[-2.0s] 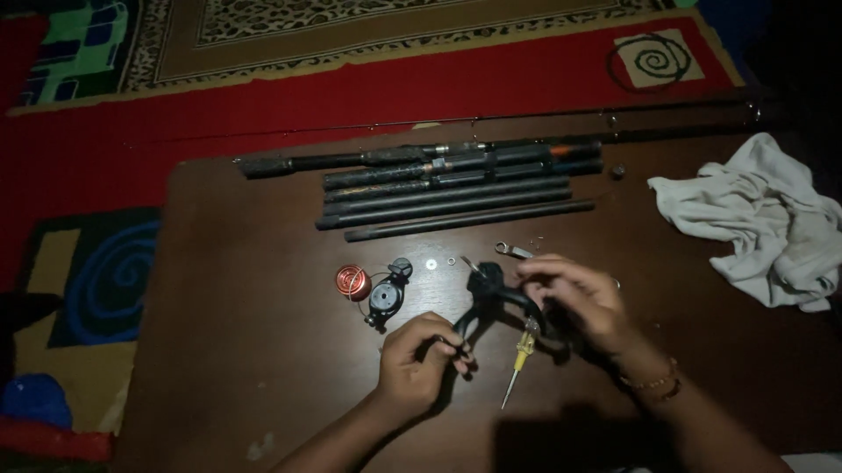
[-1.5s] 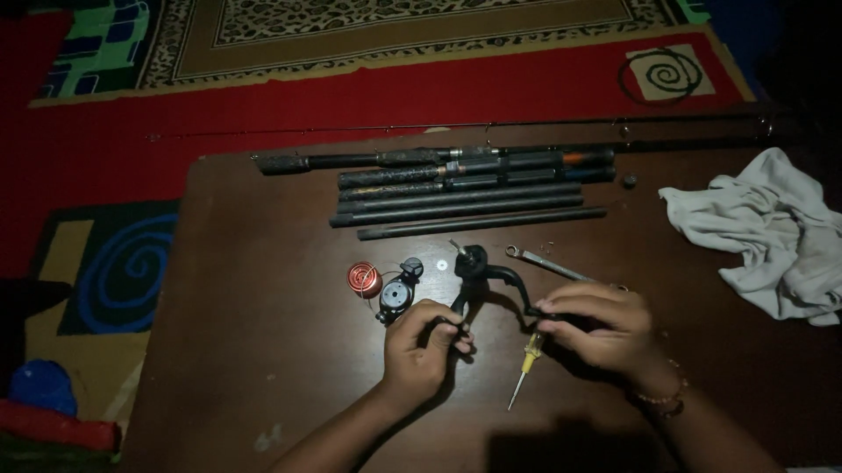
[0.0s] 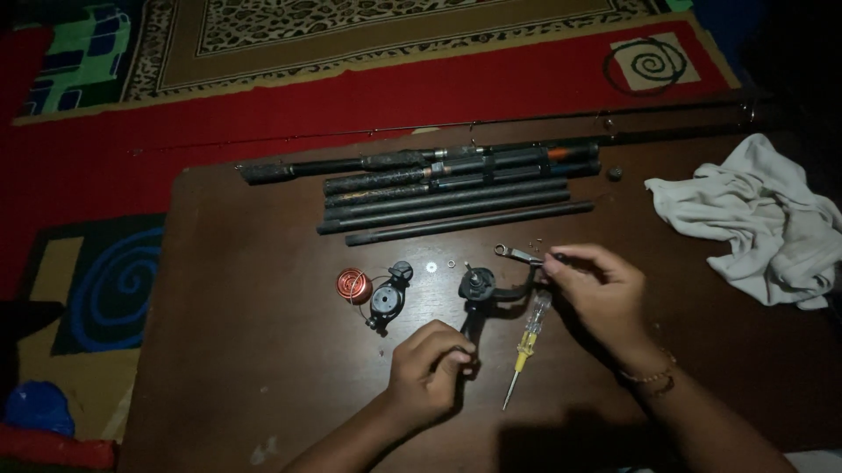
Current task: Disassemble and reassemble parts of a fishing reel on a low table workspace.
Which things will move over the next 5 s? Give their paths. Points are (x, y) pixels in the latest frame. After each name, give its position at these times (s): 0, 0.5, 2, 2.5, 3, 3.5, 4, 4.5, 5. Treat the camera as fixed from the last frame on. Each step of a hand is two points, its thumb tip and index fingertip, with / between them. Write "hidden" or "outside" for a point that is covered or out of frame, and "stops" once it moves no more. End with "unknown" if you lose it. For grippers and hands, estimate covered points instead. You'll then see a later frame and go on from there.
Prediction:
black fishing reel body with crank handle: (478, 293) (467, 290) (465, 280) (472, 288) (473, 286) (504, 311) (515, 325) (464, 281) (467, 288)
left hand: (465, 349)/(469, 350) (451, 342)/(458, 344) (459, 328)/(461, 330) (458, 342)/(465, 346) (457, 339)/(462, 341) (471, 360)/(478, 362) (477, 369)/(481, 377) (449, 335)/(453, 334) (459, 340)/(463, 339)
right hand: (550, 268)/(555, 250) (536, 276)/(538, 261) (519, 337)/(524, 324) (536, 281)/(536, 265) (532, 337)/(535, 328) (529, 320)/(514, 290) (527, 305)/(514, 297) (535, 311)/(528, 289) (527, 327)/(525, 309)

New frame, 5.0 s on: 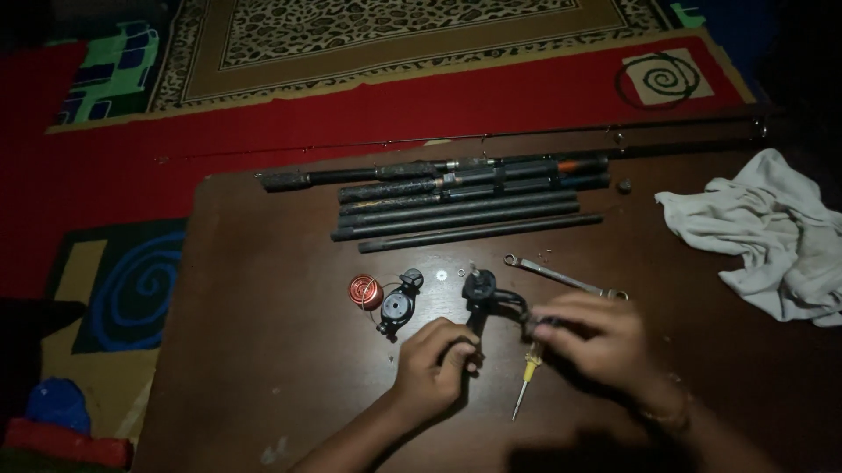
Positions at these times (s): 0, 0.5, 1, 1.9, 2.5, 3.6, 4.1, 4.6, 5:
black fishing reel body with crank handle: (480, 293) (473, 286) (486, 303) (496, 308) (470, 283) (474, 291) (479, 291) (504, 311) (499, 309)
left hand: (472, 344)/(475, 343) (466, 339)/(470, 341) (472, 358)/(475, 361) (469, 373)/(488, 367) (458, 348)/(469, 343) (461, 356)/(471, 353) (463, 353)/(476, 349) (488, 370)/(497, 368) (498, 366)/(504, 363)
right hand: (540, 333)/(538, 315) (532, 346)/(527, 324) (552, 290)/(551, 271) (562, 292)/(567, 269) (530, 342)/(528, 319) (536, 313)/(538, 290) (533, 351)/(537, 324) (551, 330)/(553, 303) (532, 334)/(519, 309)

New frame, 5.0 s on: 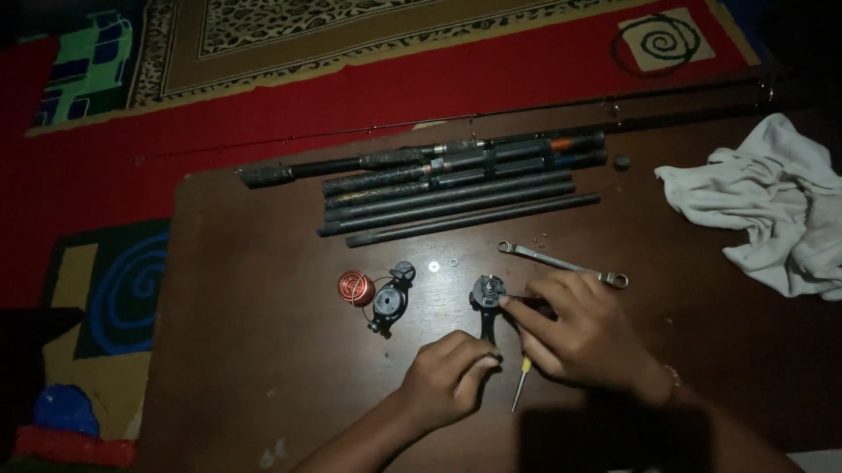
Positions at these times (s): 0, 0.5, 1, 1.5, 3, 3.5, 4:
black fishing reel body with crank handle: (488, 300) (490, 303) (489, 305) (490, 302) (508, 313) (489, 343) (487, 345)
left hand: (489, 359)/(495, 355) (493, 364)/(499, 359) (490, 360)/(496, 357) (484, 355)/(490, 353) (493, 388)/(505, 379) (484, 364)/(489, 309) (478, 366)/(482, 322)
right hand: (524, 322)/(509, 298) (518, 326)/(502, 297) (517, 318)/(498, 300) (547, 292)/(546, 268) (515, 340)/(509, 284) (507, 349)/(502, 321) (497, 343)/(491, 328)

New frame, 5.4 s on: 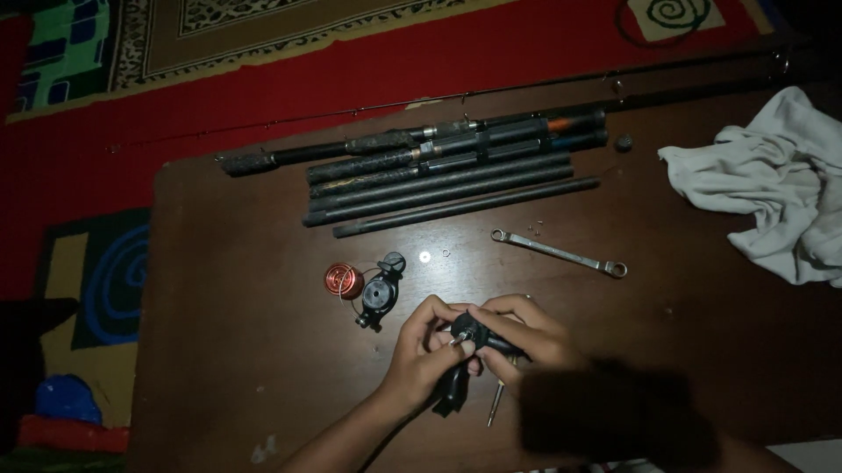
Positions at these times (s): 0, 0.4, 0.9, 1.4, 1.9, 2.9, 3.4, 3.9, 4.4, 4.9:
black fishing reel body with crank handle: (467, 338) (471, 340) (472, 337) (468, 341) (476, 334) (476, 338) (479, 338) (478, 338) (477, 317) (479, 328)
left hand: (469, 348)/(455, 332) (459, 341)/(459, 328) (458, 337)/(458, 324) (465, 337)/(458, 318) (471, 343)/(466, 321) (469, 340)/(467, 326) (467, 340)/(468, 325) (472, 343)/(470, 328) (465, 337)/(466, 295) (470, 342)/(480, 307)
right hand: (485, 352)/(470, 313) (487, 354)/(471, 314) (492, 355)/(470, 313) (487, 357)/(463, 313) (491, 351)/(467, 304) (492, 354)/(470, 316) (492, 348)/(467, 316) (492, 344)/(469, 314) (499, 332)/(479, 292) (509, 343)/(479, 306)

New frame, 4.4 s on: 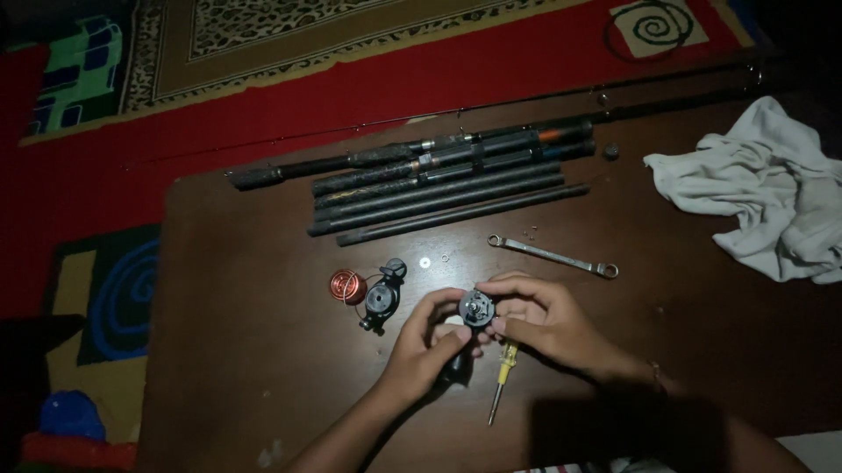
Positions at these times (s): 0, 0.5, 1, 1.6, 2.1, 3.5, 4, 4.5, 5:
black fishing reel body with crank handle: (475, 315) (478, 326) (474, 329) (475, 334) (471, 324) (429, 300) (442, 268) (454, 255) (458, 266)
black reel rotor with wire bail: (382, 300) (382, 300) (382, 300) (382, 300) (382, 300) (428, 267) (442, 248) (455, 236) (469, 243)
left hand: (464, 335)/(464, 295) (469, 340)/(478, 307) (467, 342)/(476, 302) (465, 343)/(477, 311) (457, 328)/(474, 301) (410, 318)/(412, 285) (430, 273)/(418, 249) (440, 259)/(430, 237) (446, 261)/(432, 234)
right hand: (497, 329)/(477, 291) (506, 340)/(477, 304) (505, 342)/(478, 309) (490, 344)/(472, 314) (488, 328)/(474, 303) (459, 293)/(447, 270) (471, 268)/(460, 255) (488, 252)/(479, 242) (498, 270)/(491, 263)

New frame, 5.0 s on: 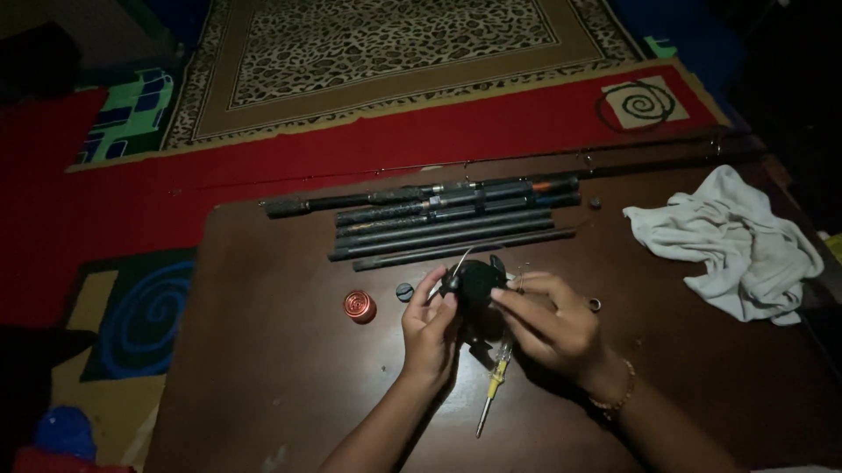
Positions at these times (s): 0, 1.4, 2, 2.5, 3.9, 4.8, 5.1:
black fishing reel body with crank handle: (464, 301) (464, 305) (461, 301) (470, 302) (481, 315) (470, 307) (442, 299)
black reel rotor with wire bail: (476, 280) (478, 289) (492, 286) (505, 282) (526, 309) (563, 301) (571, 316)
left hand: (454, 295)/(442, 271) (463, 313)/(448, 275) (483, 314)/(452, 289) (486, 319)/(464, 281) (492, 331)/(485, 297) (465, 326)/(468, 286) (417, 308)/(436, 272)
right hand: (504, 303)/(498, 296) (499, 318)/(499, 299) (498, 308)/(506, 275) (500, 304)/(503, 273) (518, 326)/(515, 287) (558, 327)/(556, 279) (572, 327)/(565, 287)

